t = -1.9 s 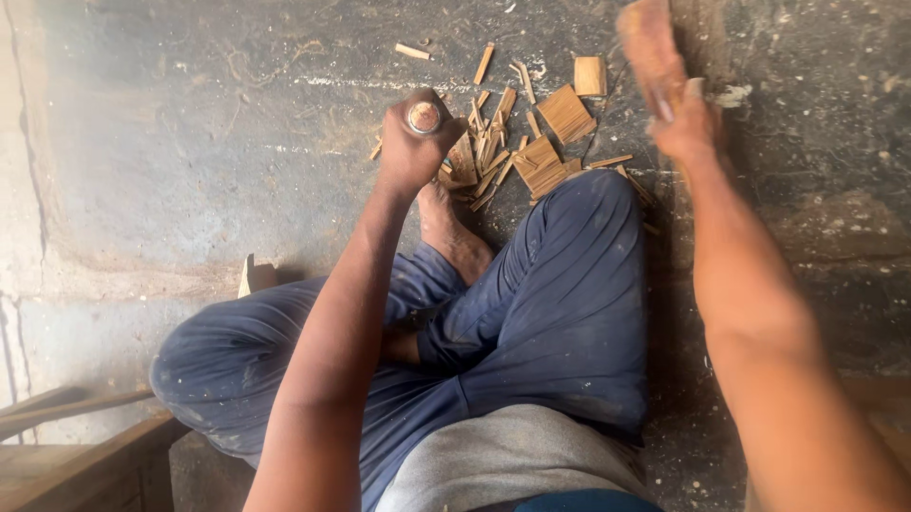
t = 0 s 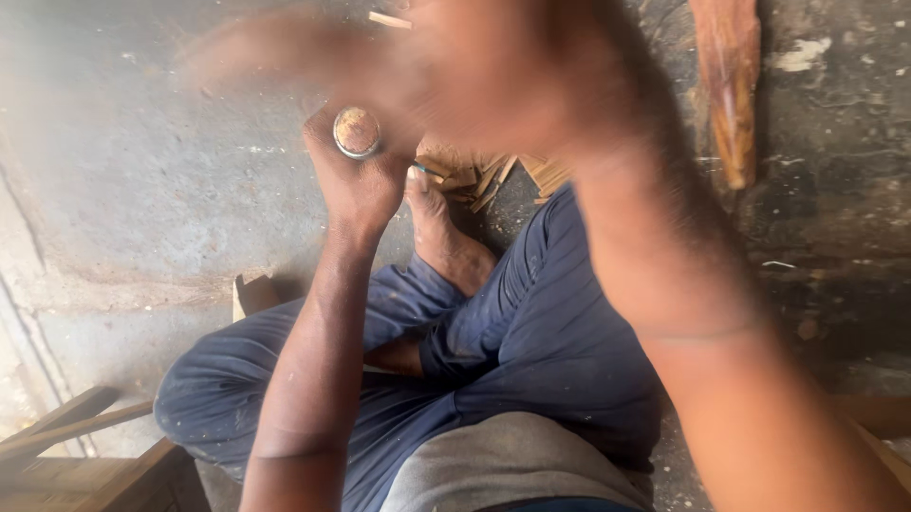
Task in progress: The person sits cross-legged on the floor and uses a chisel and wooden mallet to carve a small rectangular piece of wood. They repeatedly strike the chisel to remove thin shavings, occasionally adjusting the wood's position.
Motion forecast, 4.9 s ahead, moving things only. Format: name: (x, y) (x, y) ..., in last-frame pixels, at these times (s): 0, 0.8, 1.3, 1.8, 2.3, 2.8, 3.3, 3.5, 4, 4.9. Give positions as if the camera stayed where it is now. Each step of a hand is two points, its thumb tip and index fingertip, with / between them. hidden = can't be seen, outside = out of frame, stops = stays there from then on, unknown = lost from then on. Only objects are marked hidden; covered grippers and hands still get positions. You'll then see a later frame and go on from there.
chisel with metal-ringed wooden handle: (359, 134) hidden hidden hidden hidden hidden (226, 210) (227, 264) (251, 271) (247, 277)
small rectangular piece of light wood: hidden hidden hidden hidden hidden hidden (440, 161) (462, 128) (460, 140) (462, 141)
left hand: (420, 107)/(392, 129) (446, 115)/(423, 97) (415, 116)/(394, 90) (445, 148)/(419, 112) (454, 143)/(434, 115) (451, 138)/(441, 132) (231, 157)/(224, 184) (217, 218)/(212, 244) (251, 227)/(249, 251) (255, 234)/(250, 253)
right hand: (333, 115)/(372, 57) (272, 145)/(328, 111) (211, 137)/(278, 84) (232, 174)/(245, 74) (263, 177)/(255, 60) (325, 205)/(359, 147) (454, 159)/(438, 141) (469, 135)/(468, 131) (473, 158)/(465, 113) (452, 153)/(450, 143)

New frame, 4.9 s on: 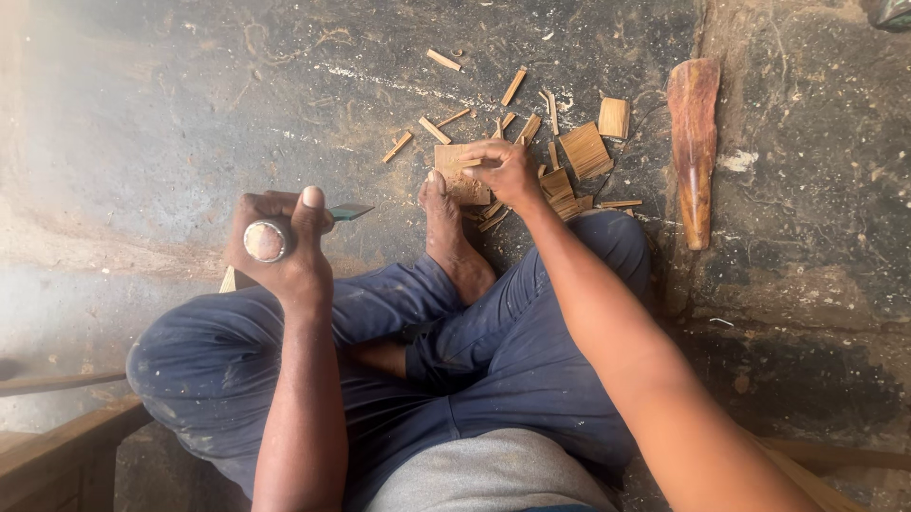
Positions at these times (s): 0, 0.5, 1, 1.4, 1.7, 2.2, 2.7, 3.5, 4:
chisel with metal-ringed wooden handle: (290, 230) (287, 229) (374, 177) (472, 119) (474, 125) (538, 129) (483, 114) (495, 99) (463, 120)
reddish wooden club mallet: (693, 151) (693, 151) (693, 151) (693, 151) (693, 151) (693, 151) (693, 136) (782, 172) (606, 160)
left hand: (310, 190)/(297, 208) (313, 187)/(299, 208) (439, 156)/(404, 163) (517, 112)/(485, 123) (520, 117)/(491, 126) (566, 140)/(542, 127) (525, 117)/(499, 121) (528, 117)/(501, 112) (497, 131)/(481, 131)
right hand: (464, 171)/(465, 161) (474, 173)/(475, 156) (471, 175)/(467, 160) (524, 151)/(527, 130) (521, 146)/(524, 131) (645, 155)/(677, 129) (672, 203)/(699, 196) (705, 204)/(740, 120) (593, 228)/(615, 160)

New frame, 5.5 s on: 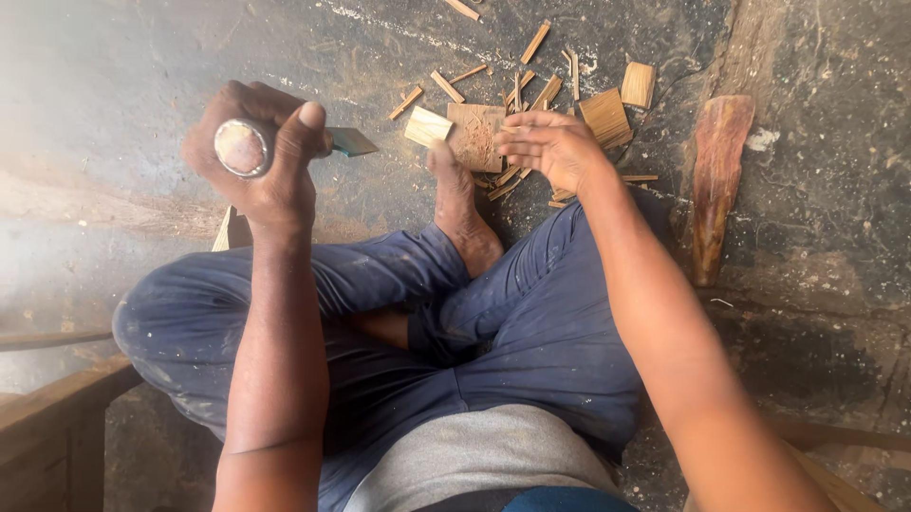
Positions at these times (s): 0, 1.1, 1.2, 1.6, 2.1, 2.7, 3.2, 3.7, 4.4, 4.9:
chisel with metal-ringed wooden handle: (278, 145) (332, 156) (341, 155) (494, 75) (526, 63) (525, 72) (524, 79) (474, 70) (400, 57) (272, 142)
left hand: (311, 102)/(294, 123) (378, 118)/(351, 141) (391, 120)/(366, 142) (557, 65)/(526, 78) (561, 69)/(537, 62) (544, 96)/(530, 72) (565, 77)/(557, 52) (555, 106)/(549, 81) (433, 25)/(414, 37) (248, 103)/(243, 112)
right hand: (524, 133)/(512, 120) (473, 148)/(481, 143) (473, 148)/(481, 142) (528, 107)/(527, 81) unknown

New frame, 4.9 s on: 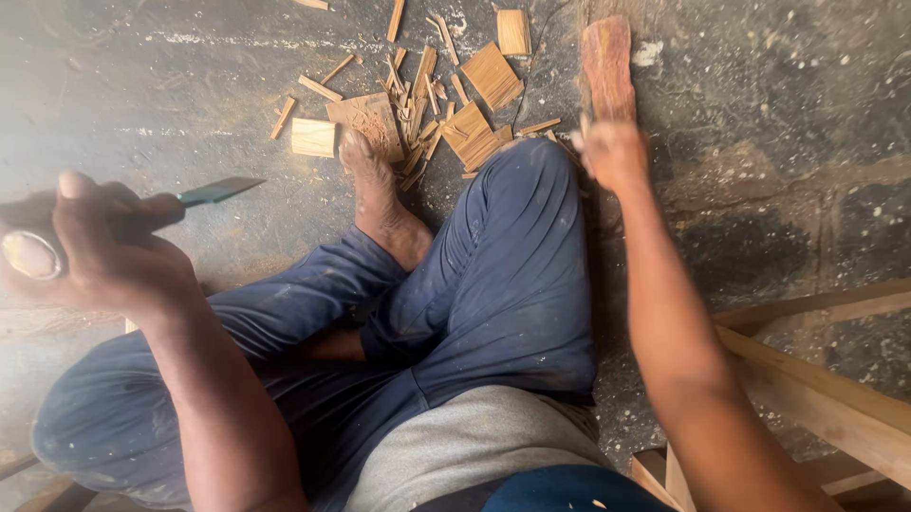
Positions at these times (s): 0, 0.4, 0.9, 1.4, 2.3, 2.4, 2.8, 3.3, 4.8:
chisel with metal-ringed wooden handle: (121, 220) (102, 243) (54, 279) (73, 271) (331, 84) (333, 79) (352, 78) (342, 36) (347, 82)
reddish wooden club mallet: (611, 102) (611, 102) (611, 102) (611, 102) (611, 102) (611, 102) (611, 102) (581, 141) hidden
small rectangular piece of light wood: (313, 138) (313, 138) (280, 151) (326, 161) hidden hidden hidden hidden hidden
left hand: (75, 189)/(72, 200) (58, 211)/(78, 229) (29, 233)/(37, 255) (84, 208)/(91, 239) (383, 63)/(349, 82) (383, 64)/(351, 82) (401, 71)/(373, 82) (393, 47)/(364, 34) (393, 80)/(361, 90)
right hand: (568, 129)/(573, 122) (568, 99)/(567, 85) (327, 149)/(322, 121) (375, 144)/(374, 126) (514, 110)/(530, 62) (575, 135)/(590, 99) (613, 177)/(634, 153) (592, 172)/(625, 149) (522, 232)/(535, 201)

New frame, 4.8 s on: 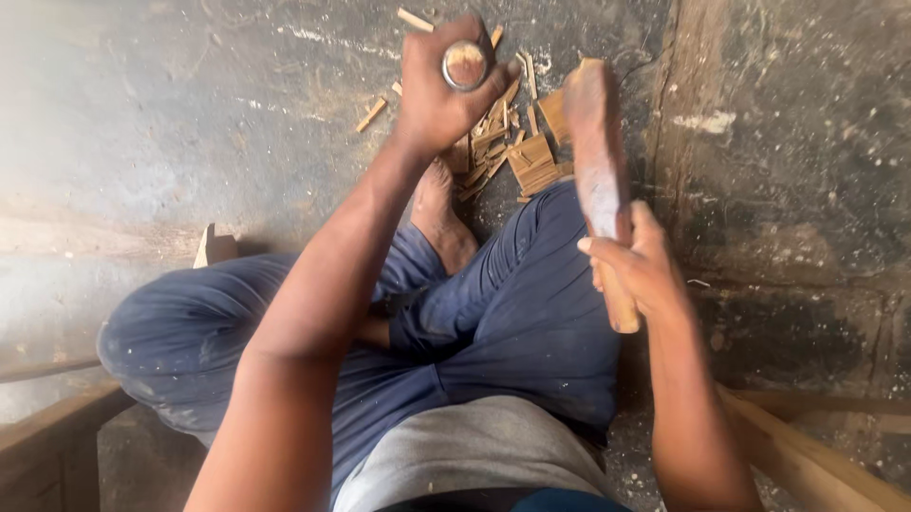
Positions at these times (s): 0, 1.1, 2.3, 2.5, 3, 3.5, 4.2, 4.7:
chisel with metal-ringed wooden handle: (464, 67) (478, 38) (465, 79) (466, 77) (472, 52) (484, 72) (441, 87) (225, 142)
reddish wooden club mallet: (604, 192) (621, 141) (573, 206) (573, 205) (577, 205) (587, 202) (588, 183) (696, 183)
left hand: (506, 74)/(474, 77) (518, 55)/(487, 33) (506, 78)/(476, 78) (508, 78)/(478, 80) (512, 61)/(483, 51) (519, 85)/(492, 76) (474, 83)/(455, 89) (246, 103)/(239, 116)
right hand: (582, 246)/(600, 221) (639, 219)/(655, 157) (577, 250)/(590, 232) (578, 249)/(590, 231) (581, 249)/(591, 231) (590, 249)/(604, 220) (592, 249)/(614, 214) (683, 225)/(717, 212)

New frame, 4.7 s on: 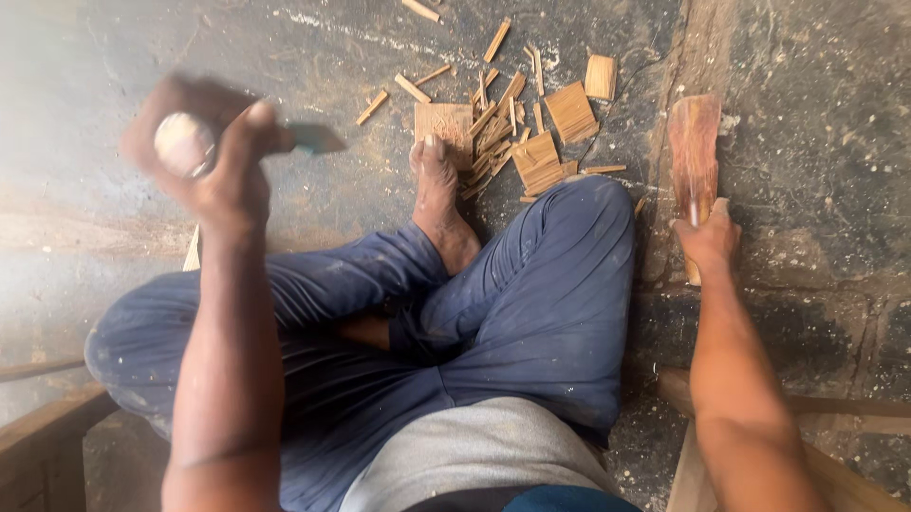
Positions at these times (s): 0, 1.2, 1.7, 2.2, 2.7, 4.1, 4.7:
chisel with metal-ringed wooden handle: (231, 142) (237, 160) (238, 156) (257, 179) (301, 162) (247, 190) (256, 189)
thin split wooden strip: hidden (473, 121) (644, 223) (651, 227) (666, 234) hidden hidden
left hand: (255, 101)/(246, 114) (271, 116)/(258, 138) (268, 109)/(256, 134) (291, 131)/(274, 152) (358, 126)/(332, 141) (269, 143)/(259, 166) (285, 145)/(270, 165)
right hand: (675, 223)/(707, 211) (500, 126)/(496, 103) (654, 217)/(653, 216) (459, 132)/(446, 113) (451, 136)/(446, 124) (600, 108)/(599, 107) (607, 175)/(604, 161)

